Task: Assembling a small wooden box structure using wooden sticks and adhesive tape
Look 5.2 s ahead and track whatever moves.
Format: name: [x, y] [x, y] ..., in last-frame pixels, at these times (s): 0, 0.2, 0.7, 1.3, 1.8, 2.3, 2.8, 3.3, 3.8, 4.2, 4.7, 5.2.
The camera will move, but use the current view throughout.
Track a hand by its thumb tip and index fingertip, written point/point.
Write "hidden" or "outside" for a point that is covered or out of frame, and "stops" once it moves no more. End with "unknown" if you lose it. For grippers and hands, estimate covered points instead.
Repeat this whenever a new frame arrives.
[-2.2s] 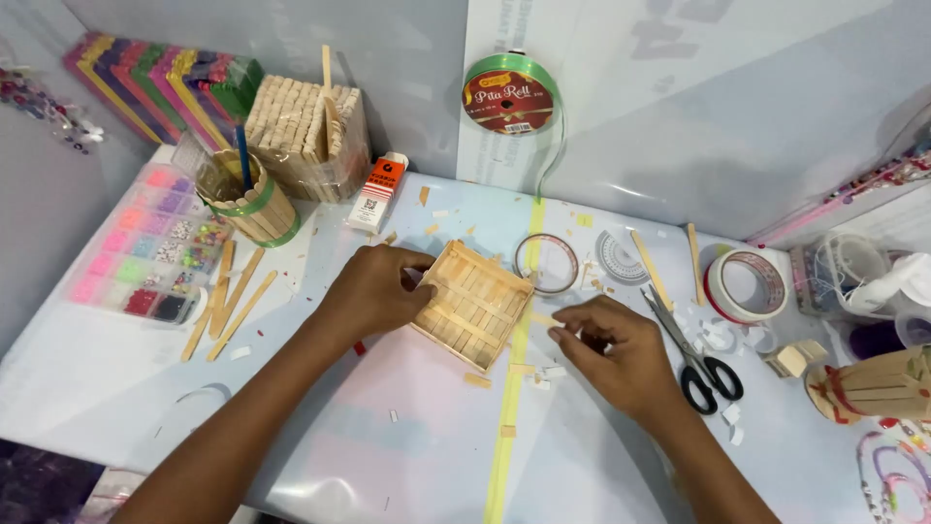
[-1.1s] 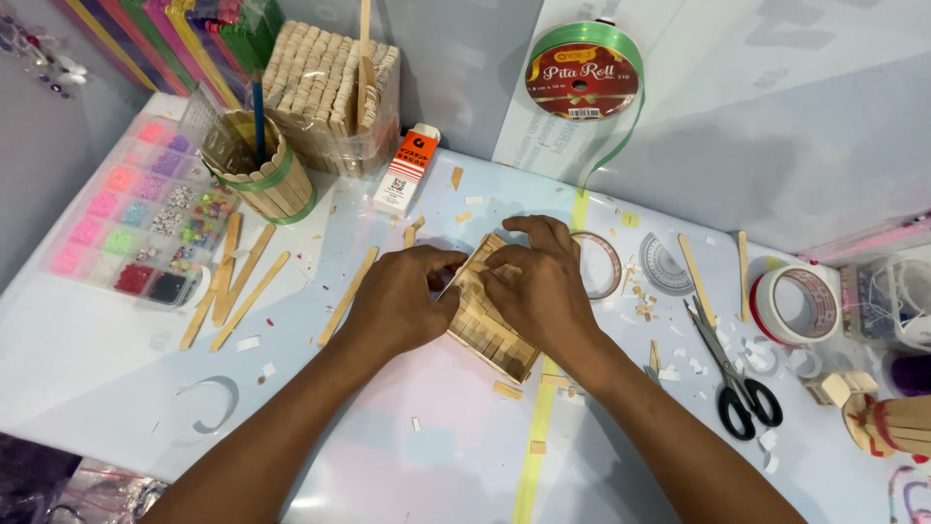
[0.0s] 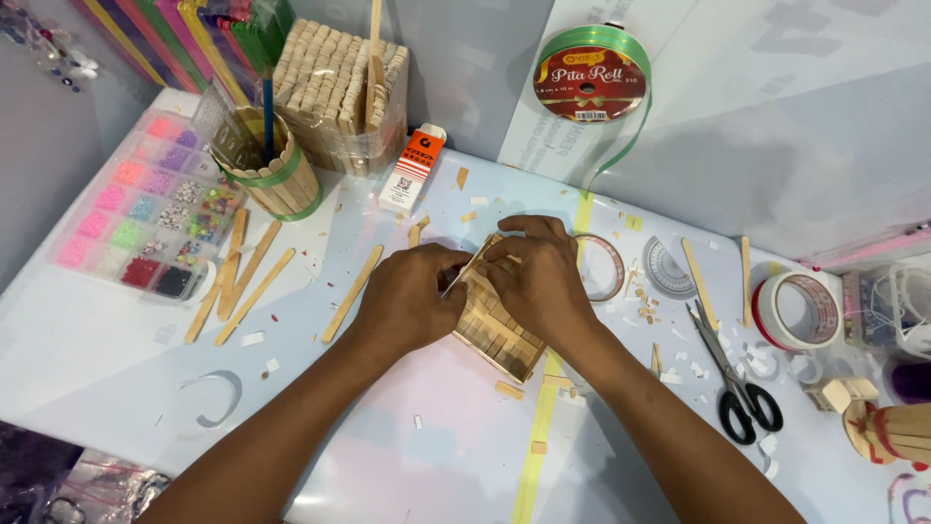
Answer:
left hand: [459, 289]/[466, 264] [460, 287]/[468, 264] [459, 287]/[467, 264] [457, 287]/[467, 261] [458, 284]/[470, 264] [465, 282]/[471, 262] [473, 268]/[469, 263] [471, 262]/[473, 256] [455, 265]/[471, 242] [472, 263]/[476, 244] [472, 261]/[474, 252] [480, 258]/[479, 250]
right hand: [491, 269]/[487, 261] [490, 267]/[483, 259] [484, 268]/[489, 263] [487, 269]/[484, 261] [492, 269]/[482, 263] [493, 271]/[482, 262] [494, 274]/[480, 264] [525, 267]/[518, 243] [522, 280]/[524, 259] stops

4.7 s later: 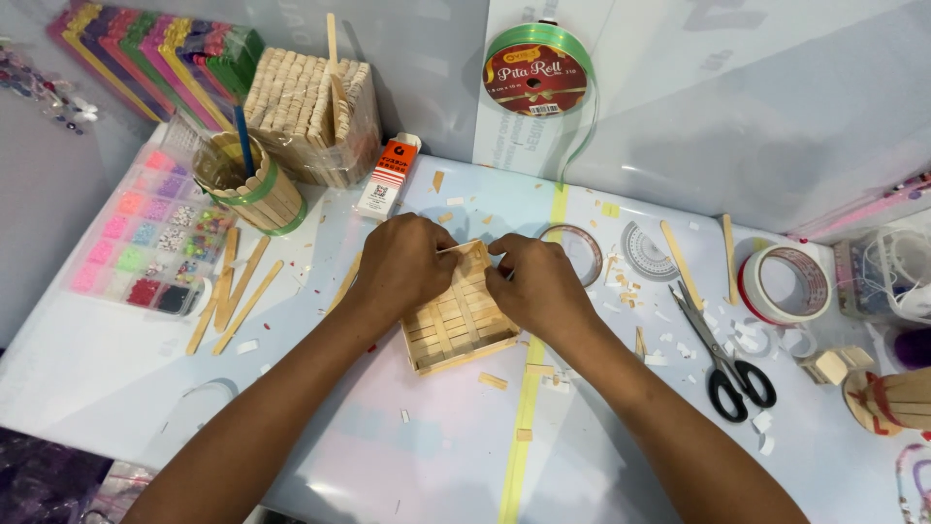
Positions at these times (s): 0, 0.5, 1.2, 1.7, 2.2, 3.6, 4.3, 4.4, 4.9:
square popsicle-stick box: [460, 309] [461, 308] [443, 305] [437, 305] [439, 306] [451, 318] [455, 303] stops
short cut wooden stick piece: hidden hidden hidden hidden hidden [504, 292] [561, 287] [564, 281] [561, 278]
left hand: [447, 258]/[449, 250] [454, 254]/[454, 247] [401, 247]/[426, 215] [389, 263]/[411, 234] [393, 264]/[411, 237] [481, 297]/[494, 305] [450, 253]/[448, 234] [450, 253]/[451, 245] [447, 251]/[453, 246]
right hand: [491, 270]/[494, 254] [495, 272]/[498, 253] [457, 295]/[447, 274] [441, 298]/[432, 278] [439, 297]/[422, 274] [521, 299]/[512, 284] [578, 299]/[580, 282] [583, 292]/[583, 277] [579, 288]/[580, 271]

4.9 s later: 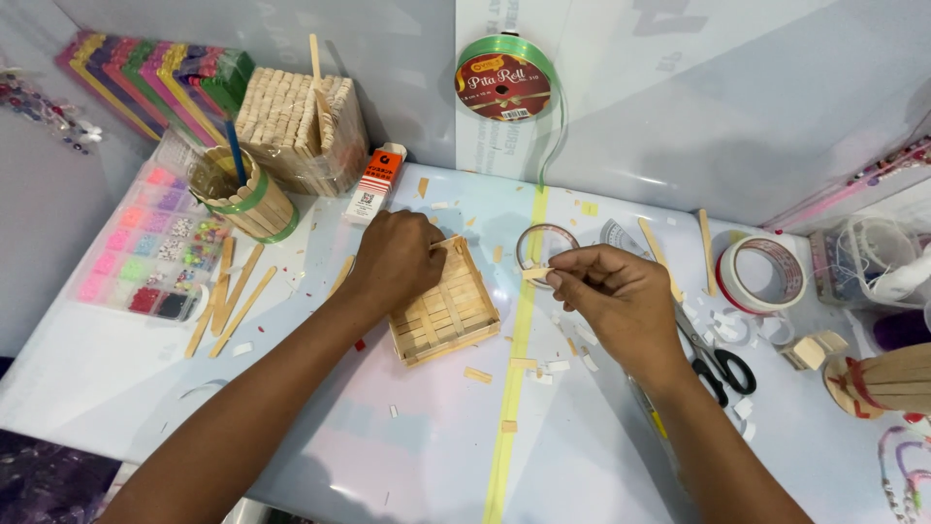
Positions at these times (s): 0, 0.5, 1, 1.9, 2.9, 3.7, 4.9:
square popsicle-stick box: [442, 301] [440, 300] [439, 299] [441, 293] [444, 296] [459, 320] [459, 321]
short cut wooden stick piece: [537, 272] [541, 272] [540, 272] [540, 272] [508, 265] [463, 273] [458, 274]
left hand: [433, 253]/[439, 249] [432, 251]/[444, 232] [424, 253]/[439, 234] [431, 240]/[446, 232] [432, 258]/[438, 244] [445, 283]/[461, 273] [445, 282]/[458, 274]
right hand: [554, 281]/[554, 265] [562, 280]/[559, 261] [558, 277]/[557, 260] [560, 278]/[557, 262] [523, 263]/[515, 247] [474, 264]/[463, 259] [469, 270]/[460, 266]

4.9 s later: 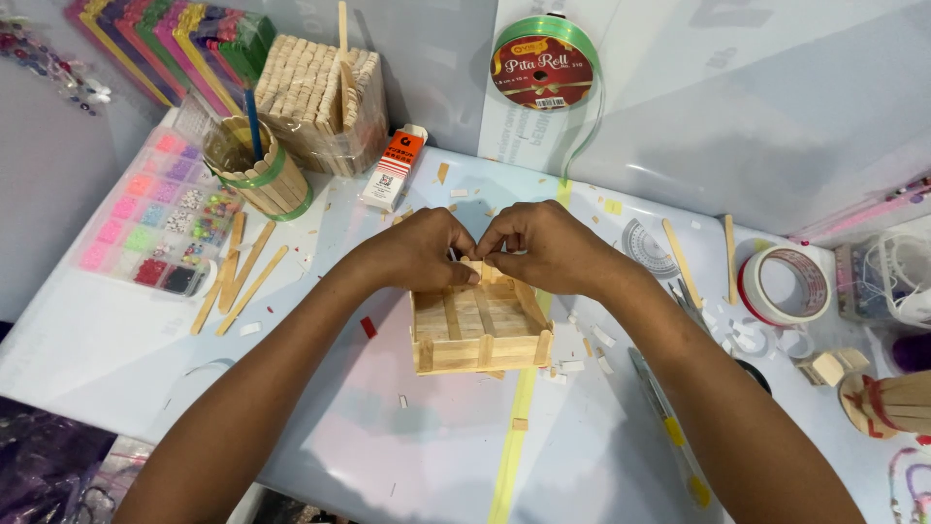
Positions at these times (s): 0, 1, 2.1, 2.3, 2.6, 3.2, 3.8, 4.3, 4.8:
square popsicle-stick box: [479, 316] [478, 315] [477, 315] [474, 314] [436, 299] stops
short cut wooden stick piece: [480, 268] [480, 266] [478, 265] [478, 263] [514, 233] [587, 267] [509, 235] [542, 269] [577, 305]
thin white tape roll: [572, 253] [572, 253] [572, 253] [572, 253] [572, 253] [572, 253] [569, 241] [590, 298] [632, 316]
left hand: [464, 274]/[477, 267] [465, 274]/[476, 266] [462, 274]/[475, 267] [463, 272]/[477, 262] [448, 255]/[454, 245] [588, 269]/[592, 258] [502, 227]/[506, 226] [559, 301]/[565, 299] [572, 305]/[575, 298]
right hand: [492, 264]/[483, 259] [491, 262]/[481, 257] [493, 267]/[488, 264] [495, 265]/[488, 261] [526, 235]/[512, 225] [587, 272]/[591, 262] [588, 274]/[581, 262] [657, 310]/[628, 308] [640, 324]/[636, 297]

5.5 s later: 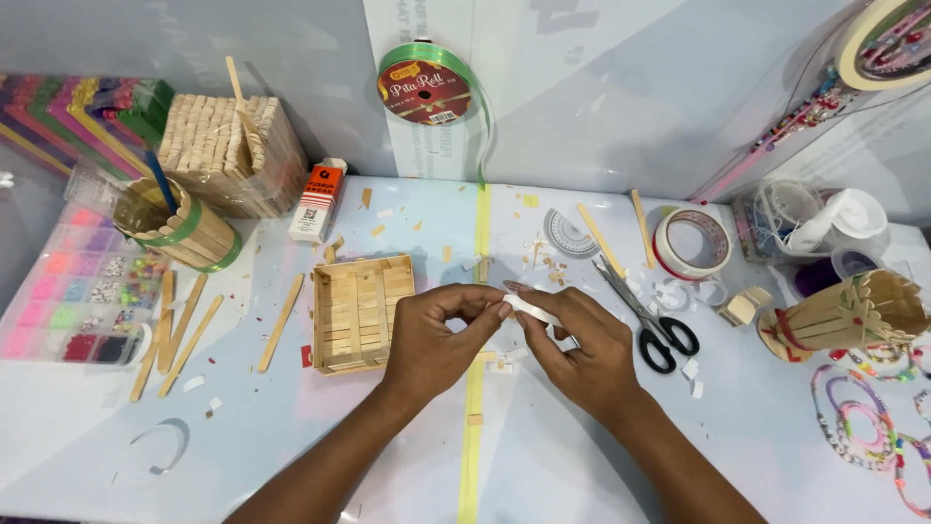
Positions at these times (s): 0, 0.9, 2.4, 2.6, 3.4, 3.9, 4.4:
thin white tape roll: [538, 314] [553, 314] [547, 324] [548, 324] [548, 325] stops

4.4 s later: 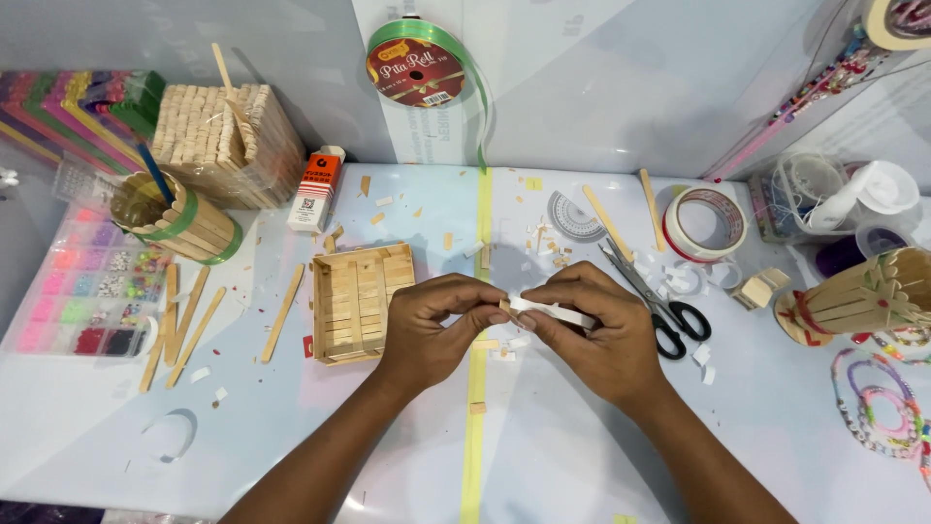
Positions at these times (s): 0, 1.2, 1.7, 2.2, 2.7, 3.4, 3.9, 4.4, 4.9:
left hand: [503, 310]/[502, 294] [502, 314]/[503, 300] [504, 317]/[507, 301] [502, 317]/[502, 294] [500, 311]/[501, 284] [500, 311]/[496, 288] [512, 320]/[509, 287] [506, 318]/[508, 290] [512, 325]/[518, 307]
right hand: [528, 312]/[524, 293] [518, 323]/[515, 302] [517, 324]/[515, 306] [526, 313]/[516, 306] [526, 314]/[518, 306] [523, 317]/[516, 306] [522, 317]/[515, 307] [526, 319]/[517, 307] [532, 318]/[525, 312]

